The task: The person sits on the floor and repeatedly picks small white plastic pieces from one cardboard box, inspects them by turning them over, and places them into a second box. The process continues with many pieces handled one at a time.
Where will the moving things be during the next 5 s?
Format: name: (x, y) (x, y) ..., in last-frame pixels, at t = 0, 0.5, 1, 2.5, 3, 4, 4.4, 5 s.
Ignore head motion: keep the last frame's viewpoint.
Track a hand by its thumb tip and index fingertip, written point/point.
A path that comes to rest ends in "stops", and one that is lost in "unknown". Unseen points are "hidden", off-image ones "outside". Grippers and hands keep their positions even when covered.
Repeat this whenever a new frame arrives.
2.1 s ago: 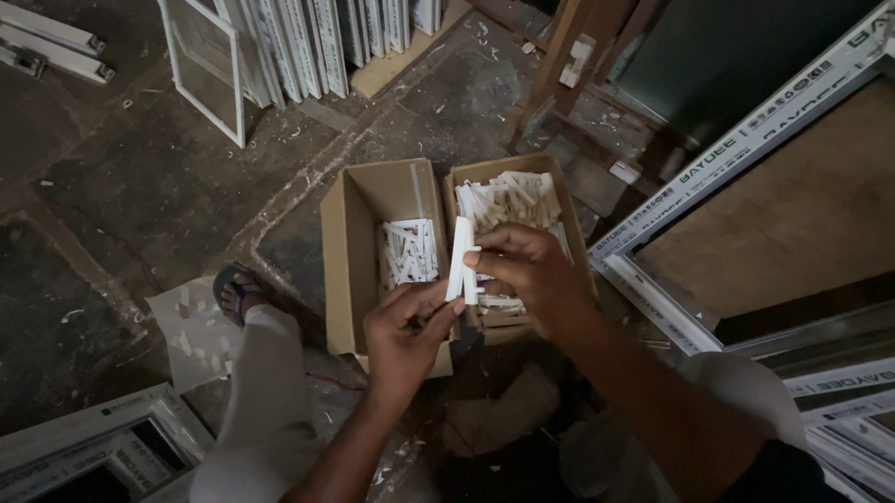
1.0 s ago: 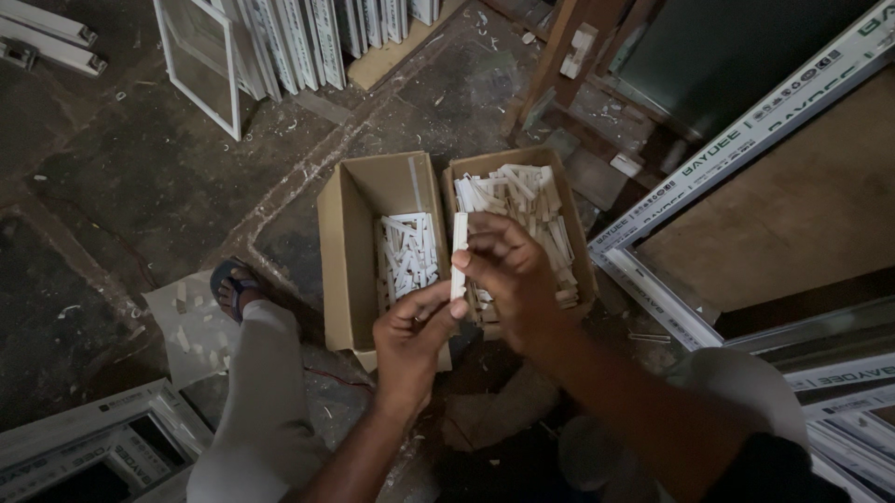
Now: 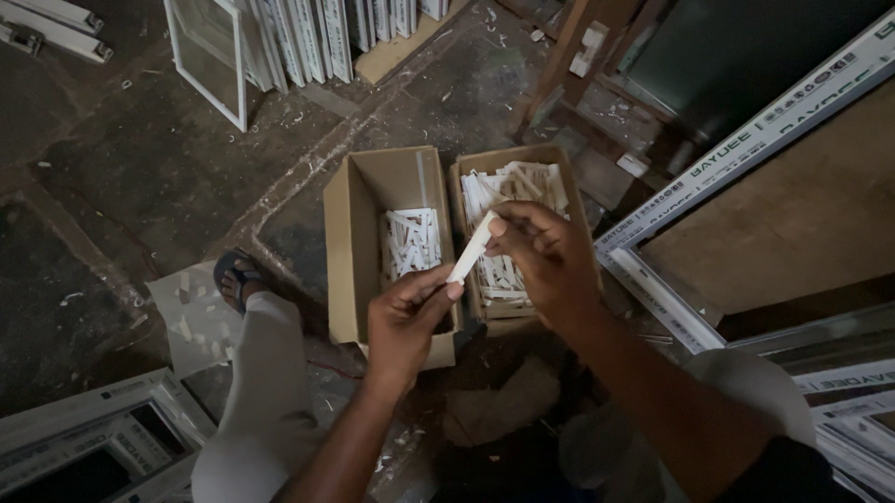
white plastic two-part clip: (473, 249) (473, 247) (440, 233) hidden hidden hidden hidden hidden
left hand: (455, 291)/(452, 267) (449, 286)/(451, 275) (422, 274)/(415, 264) (333, 250)/(331, 239) (350, 251)/(351, 241) (373, 258)/(368, 242) (407, 264)/(402, 246) (462, 282)/(461, 267)
right hand: (496, 226)/(488, 215) (501, 227)/(493, 217) (500, 214)/(500, 199) (509, 279)/(516, 259) (522, 258)/(530, 240) (514, 274)/(513, 262) (520, 212)/(531, 205) (501, 237)/(508, 211)

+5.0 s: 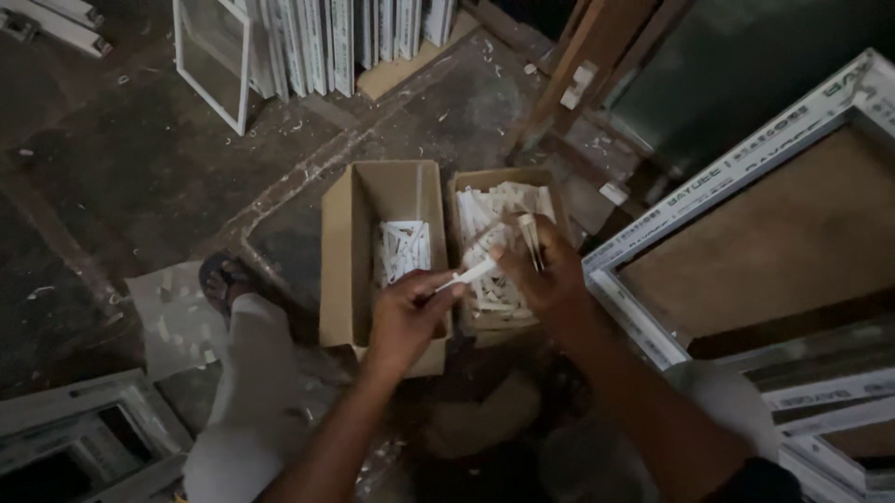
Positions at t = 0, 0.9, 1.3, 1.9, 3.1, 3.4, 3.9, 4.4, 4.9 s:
white slotted plastic sleeve: (468, 275) (486, 263) (484, 264) (438, 262) (459, 267) (463, 259) (461, 259) (468, 258) (471, 257)
cream plastic insert with tab: (531, 242) (470, 254) (467, 255) (476, 249) (470, 274) (471, 263) (467, 263) (473, 261) hidden
left hand: (458, 292)/(457, 278) (477, 301)/(473, 287) (473, 298)/(458, 289) (446, 293)/(440, 283) (461, 304)/(453, 276) (459, 310)/(456, 271) (464, 306)/(450, 266) (461, 305)/(454, 268) (452, 297)/(453, 269)
right hand: (500, 251)/(507, 227) (482, 265)/(456, 261) (474, 261)/(444, 260) (487, 269)/(485, 255) (470, 283)/(468, 277) (472, 275)/(469, 263) (466, 278)/(465, 274) (471, 276)/(470, 272) (519, 228)/(498, 218)

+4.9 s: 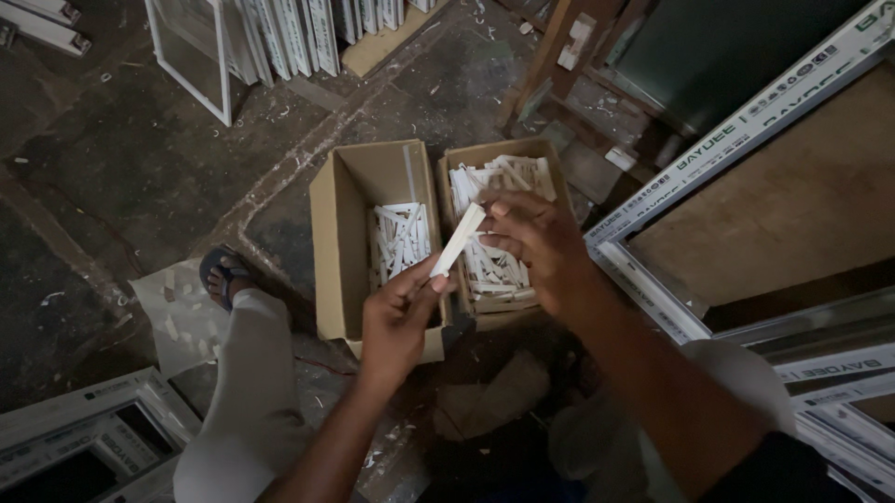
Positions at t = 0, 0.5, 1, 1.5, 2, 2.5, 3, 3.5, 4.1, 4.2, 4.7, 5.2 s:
white slotted plastic sleeve: (457, 240) (462, 248) (463, 238) (458, 239) (394, 246) hidden hidden hidden hidden hidden hidden hidden
left hand: (441, 282)/(441, 253) (447, 288)/(451, 262) (438, 283)/(438, 266) (426, 275)/(425, 260) (393, 270)/(376, 266) (383, 267)/(349, 269) (364, 247)/(353, 237) (370, 260)/(359, 248) (388, 268)/(382, 255) (389, 267)/(384, 256) (389, 268)/(381, 254) (401, 274)/(388, 252)
right hand: (504, 206)/(483, 196) (484, 228)/(474, 216) (496, 214)/(489, 205) (492, 223)/(484, 212) (544, 180)/(547, 172) (556, 177)/(554, 172) (501, 253)/(506, 253) (495, 251)/(490, 235) (481, 251)/(486, 231) (482, 249)/(487, 236) (525, 205)/(523, 198) (463, 239)/(473, 228)

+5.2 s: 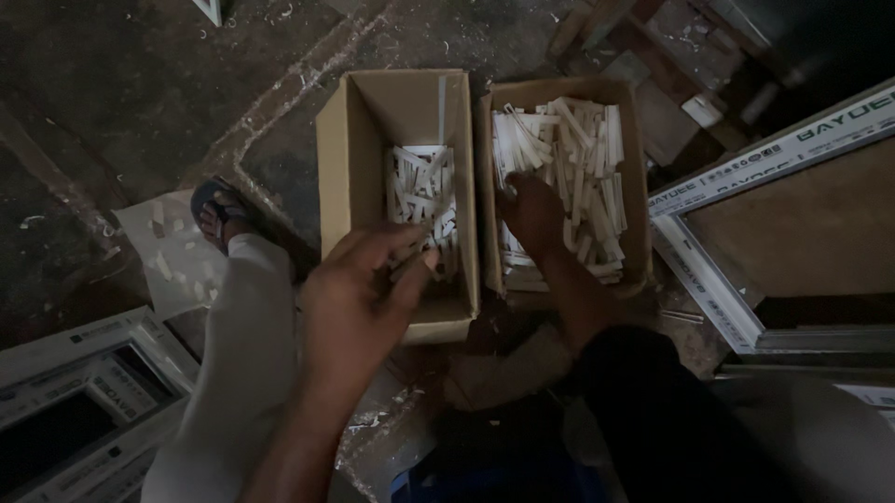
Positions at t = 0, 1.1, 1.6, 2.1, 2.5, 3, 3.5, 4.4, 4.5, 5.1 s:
white slotted plastic sleeve: hidden (546, 242) (461, 207) (444, 216) (461, 224) (462, 227) (479, 235) (471, 231) (480, 235) (496, 243)
cream plastic insert with tab: hidden (565, 152) (512, 299) (533, 236) (525, 219) (505, 240) (508, 239) (505, 235) (502, 239) (507, 233)
left hand: (431, 257)/(415, 225) (539, 278)/(525, 266) (450, 220)/(467, 199) (438, 224)/(432, 197) (464, 242)/(450, 208) (468, 247)/(453, 210) (476, 255)/(472, 222) (467, 250)/(467, 217) (473, 255)/(474, 217) (504, 281)/(494, 221)
right hand: (496, 190)/(509, 177) (570, 206)/(553, 204) (483, 253)/(471, 255) (530, 231)/(526, 183) (542, 213)/(542, 184) (517, 238)/(524, 209) (509, 240)/(523, 208) (510, 239)/(521, 203) (502, 246)/(510, 211) (503, 251)/(515, 210)

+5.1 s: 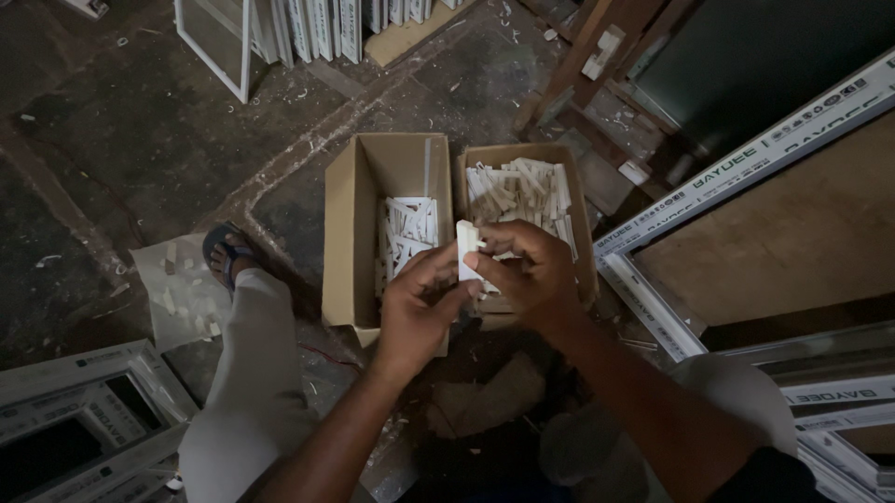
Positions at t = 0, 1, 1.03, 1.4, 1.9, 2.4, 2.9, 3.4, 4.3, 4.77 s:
white slotted plastic sleeve: (467, 257) (472, 261) (473, 261) (441, 244) (434, 246) (432, 245) (430, 244) (431, 245) (415, 207) hidden
left hand: (474, 287)/(465, 240) (474, 289)/(474, 244) (474, 289)/(474, 244) (448, 272)/(440, 229) (402, 241)/(408, 214) (399, 239)/(404, 220) (394, 238)/(402, 219) (397, 241)/(399, 227) (398, 260)/(379, 234) (363, 233)/(361, 225)
right hand: (472, 262)/(481, 232) (471, 254)/(460, 246) (472, 254)/(460, 245) (481, 242)/(472, 234) (459, 282)/(453, 274) (461, 274)/(453, 260) (461, 275)/(454, 265) (461, 271)/(458, 257) (542, 207)/(539, 187) (579, 185)/(575, 174)

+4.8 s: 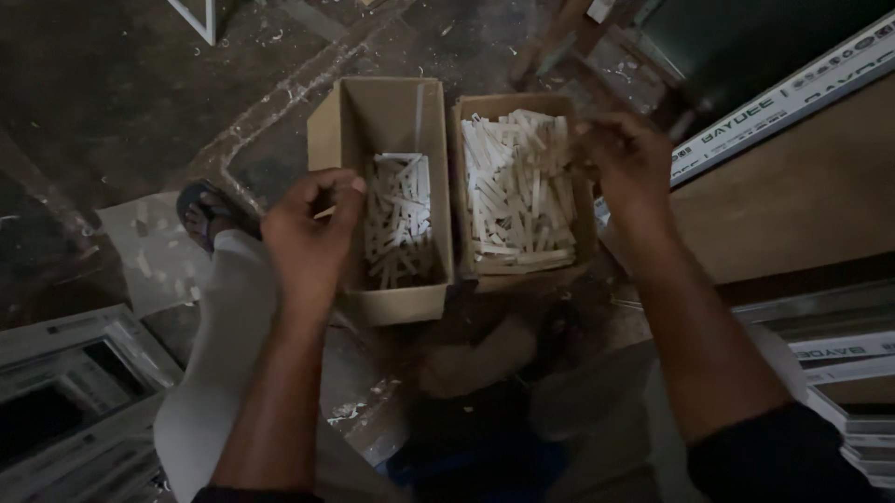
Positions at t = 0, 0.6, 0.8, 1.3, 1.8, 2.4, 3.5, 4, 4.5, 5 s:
white slotted plastic sleeve: hidden hidden hidden hidden hidden hidden (554, 188) (516, 200) (454, 187) (435, 199)
cream plastic insert with tab: hidden hidden hidden hidden hidden hidden (522, 158) (491, 159) (565, 96) (505, 140)
left hand: (353, 186)/(350, 177) (379, 202)/(378, 192) (385, 201)/(381, 192) (393, 205)/(393, 189) (403, 205)/(394, 184) (410, 216)/(404, 188) (502, 256)/(473, 223) (489, 246)/(487, 227) (447, 229)/(440, 201) (445, 225)/(437, 212)
right hand: (587, 135)/(583, 123) (559, 215)/(571, 204) (559, 225)/(565, 200) (563, 218)/(574, 191) (565, 174)/(557, 187) (549, 196)/(569, 185) (527, 193)/(526, 195) (496, 214)/(465, 202) (576, 148)/(561, 139) (544, 161)/(535, 151)

